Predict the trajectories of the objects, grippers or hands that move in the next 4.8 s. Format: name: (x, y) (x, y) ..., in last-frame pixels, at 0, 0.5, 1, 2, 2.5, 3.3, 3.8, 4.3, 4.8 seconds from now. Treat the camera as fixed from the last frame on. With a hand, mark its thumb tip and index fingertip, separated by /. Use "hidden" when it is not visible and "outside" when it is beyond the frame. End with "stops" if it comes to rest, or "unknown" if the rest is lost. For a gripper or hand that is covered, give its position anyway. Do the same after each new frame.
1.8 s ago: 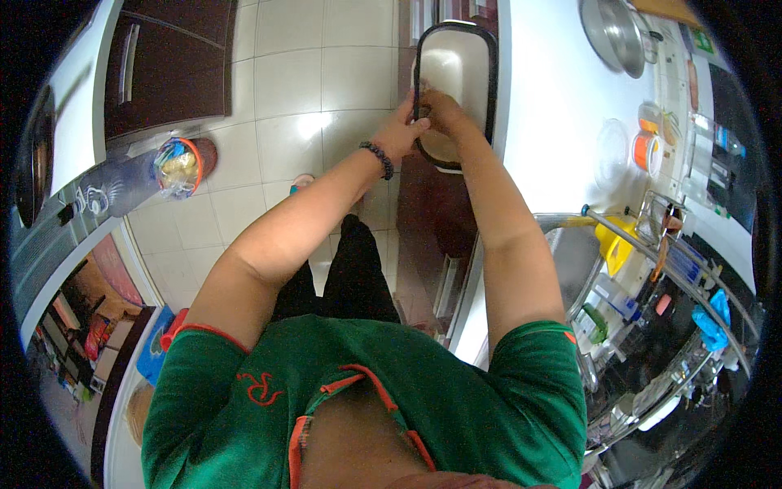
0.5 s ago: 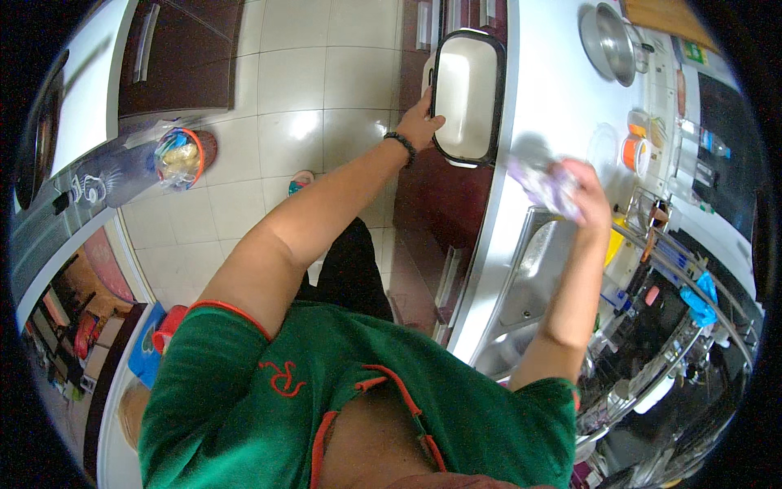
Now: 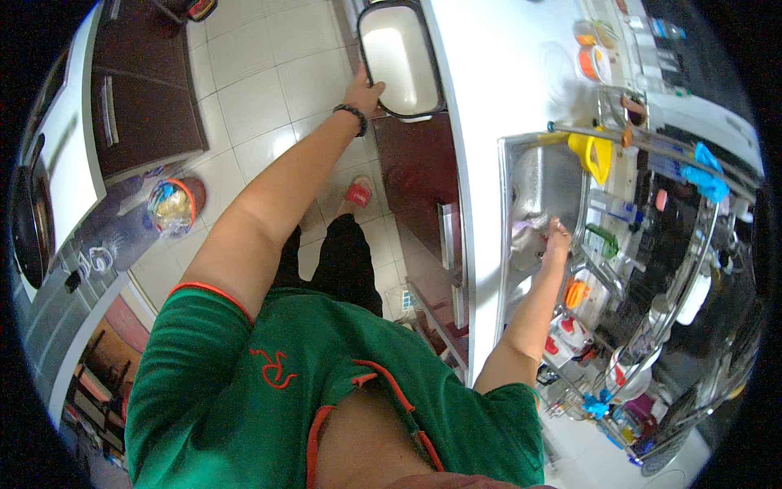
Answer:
purple and white dishcloth: (529, 231) (515, 241) (534, 247) (547, 229) (552, 239) (555, 199) (560, 232) (559, 227) (546, 211)
left hand: (384, 86)/(373, 65) (368, 90)/(348, 78) (545, 239)/(549, 225) (552, 234)/(542, 222) (559, 239)/(553, 230) (545, 187)/(540, 172) (571, 238)/(567, 241) (562, 250)/(563, 240) (547, 226)/(554, 224)
right hand: (556, 219)/(551, 219) (539, 238)/(537, 239) (556, 248)/(560, 240) (554, 262)/(575, 260) (553, 261)/(571, 262) (577, 215)/(577, 211) (554, 268)/(559, 264) (580, 286)/(573, 293) (574, 284)/(571, 284)

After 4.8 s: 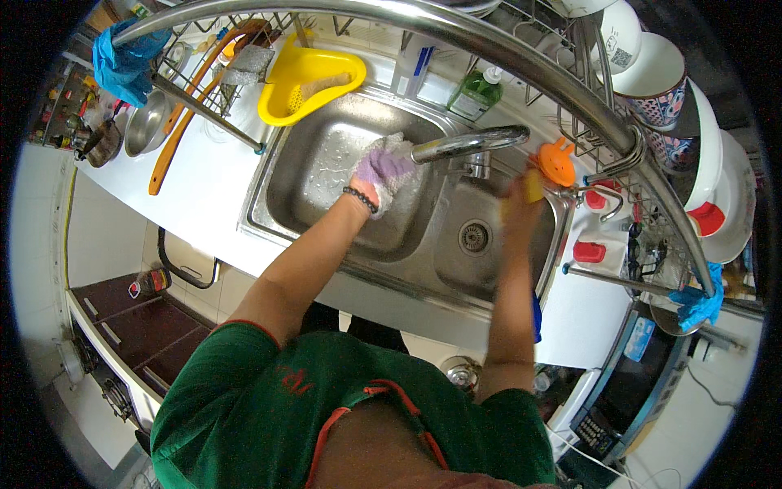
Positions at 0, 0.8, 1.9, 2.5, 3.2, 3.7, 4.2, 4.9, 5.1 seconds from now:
purple and white dishcloth: (386, 166) (384, 163) (344, 201) (347, 205) (379, 195) (367, 210) (368, 186) (377, 197) hidden
yellow soap bar: (529, 188) (453, 146) (374, 199) (365, 173) (328, 182) (398, 157) (389, 185) (396, 194) (399, 198)
left hand: (406, 173)/(416, 159) (380, 145)/(403, 140) (360, 178)/(377, 171) (362, 185)/(383, 181) (354, 180)/(373, 177) (370, 180)/(388, 181) stops
right hand: (513, 175)/(516, 176) (450, 130)/(457, 126) (356, 169)/(361, 164) (367, 169)/(384, 159) (346, 180)/(351, 161) (392, 168)/(404, 154) (384, 190)/(401, 177) (386, 157)/(405, 147) (365, 175)/(373, 167)

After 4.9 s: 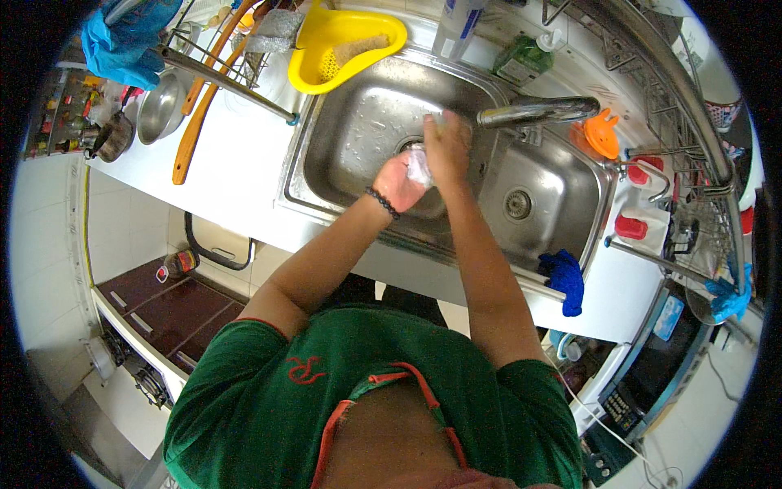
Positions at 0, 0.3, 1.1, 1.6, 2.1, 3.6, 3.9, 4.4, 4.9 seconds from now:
purple and white dishcloth: (419, 166) hidden hidden (402, 178) (395, 183) (430, 153) (400, 156) (409, 154) (399, 146)
yellow soap bar: (445, 164) (449, 169) (421, 176) (447, 170) (448, 172) (614, 139) stops
left hand: (416, 144)/(434, 142) (413, 149)/(431, 146) (390, 147)/(401, 139) (403, 152)/(419, 146) (398, 148)/(419, 143) (410, 138)/(434, 138) (411, 138)/(429, 142) (403, 132)/(420, 134) (393, 125)/(408, 134)
right hand: (428, 124)/(446, 112) (405, 144)/(413, 134) (394, 148)/(396, 133) (408, 138)/(413, 123) (397, 142)/(408, 128) (422, 165)/(435, 154) (390, 150)/(399, 149) (404, 135)/(409, 138) (395, 138)/(404, 135)

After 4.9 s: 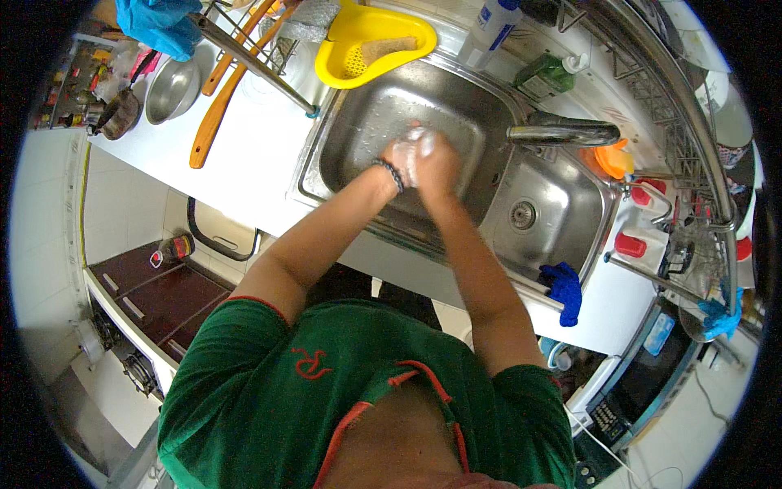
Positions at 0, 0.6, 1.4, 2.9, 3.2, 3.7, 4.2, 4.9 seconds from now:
purple and white dishcloth: (420, 149) (436, 154) hidden (451, 131) (443, 154) (420, 155) (443, 161) (431, 141)
left hand: (416, 128)/(430, 138) (427, 132)/(428, 141) (431, 133)/(451, 142) (402, 125)/(404, 132) (440, 138)/(457, 150) (434, 132)/(449, 134) (446, 132)/(459, 143) (441, 133)/(447, 122)
right hand: (418, 141)/(427, 139) (448, 140)/(444, 137) (427, 134)/(430, 143) (442, 135)/(446, 124) (433, 148)/(439, 148) (424, 149)/(438, 140) (449, 134)/(460, 131) (473, 171)/(496, 148)

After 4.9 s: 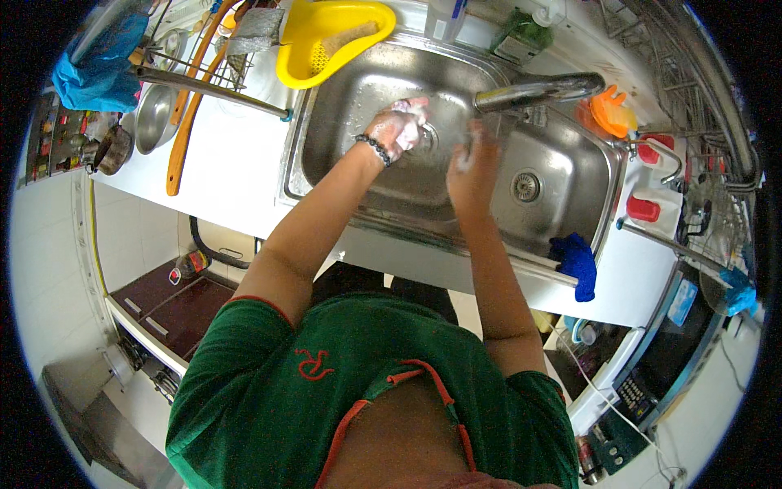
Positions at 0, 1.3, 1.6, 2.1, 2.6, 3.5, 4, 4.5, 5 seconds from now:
purple and white dishcloth: (409, 123) (426, 107) (436, 96) (451, 92) (452, 83) (434, 104) (423, 117) (406, 108) (415, 113)
left hand: (418, 113)/(424, 101) (433, 101)/(435, 102) (447, 94)/(452, 99) (464, 87)/(462, 104) (462, 83)/(459, 85) (442, 104)/(439, 81) (415, 102)/(418, 97) (407, 87)/(434, 99) (436, 110)/(434, 111)
right hand: (457, 148)/(476, 120) (487, 142)/(494, 115) (484, 144)/(495, 116) (485, 149)/(496, 118) (462, 117)/(457, 109) (445, 90)/(434, 92) (429, 106)/(431, 99) (393, 107)/(409, 99) (418, 98)/(426, 103)

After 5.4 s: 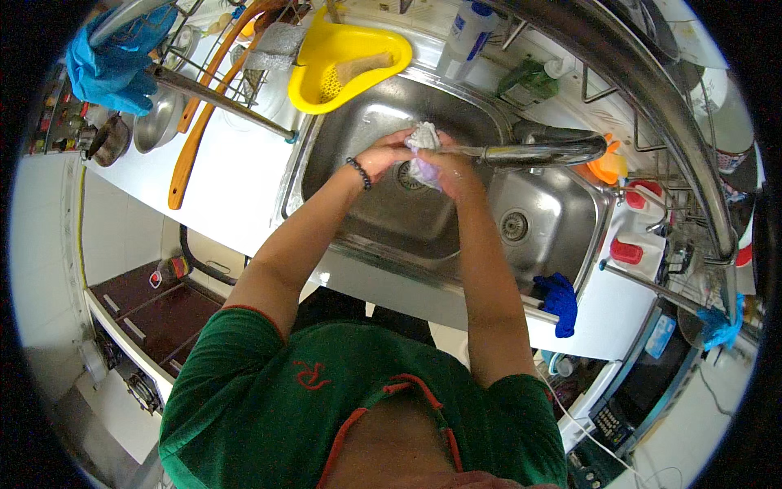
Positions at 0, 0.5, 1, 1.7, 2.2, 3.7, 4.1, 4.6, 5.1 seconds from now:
purple and white dishcloth: (423, 154) (416, 141) (432, 158) (431, 171) (418, 147) (420, 152) (416, 145) (416, 157) (424, 169)
left hand: (414, 151)/(419, 139) (396, 117)/(398, 118) (430, 142)/(440, 143) (420, 137)/(432, 157) (409, 126)/(428, 138) (420, 123)/(424, 126) (394, 127)/(393, 117) (418, 127)/(439, 146) (435, 138)/(441, 152)
right hand: (423, 147)/(421, 133) (434, 161)/(435, 147) (425, 142)/(435, 142) (436, 133)/(444, 132) (434, 157)/(447, 144) (437, 141)/(441, 140) (430, 157)/(437, 147) (406, 149)/(416, 158) (430, 135)/(430, 145)

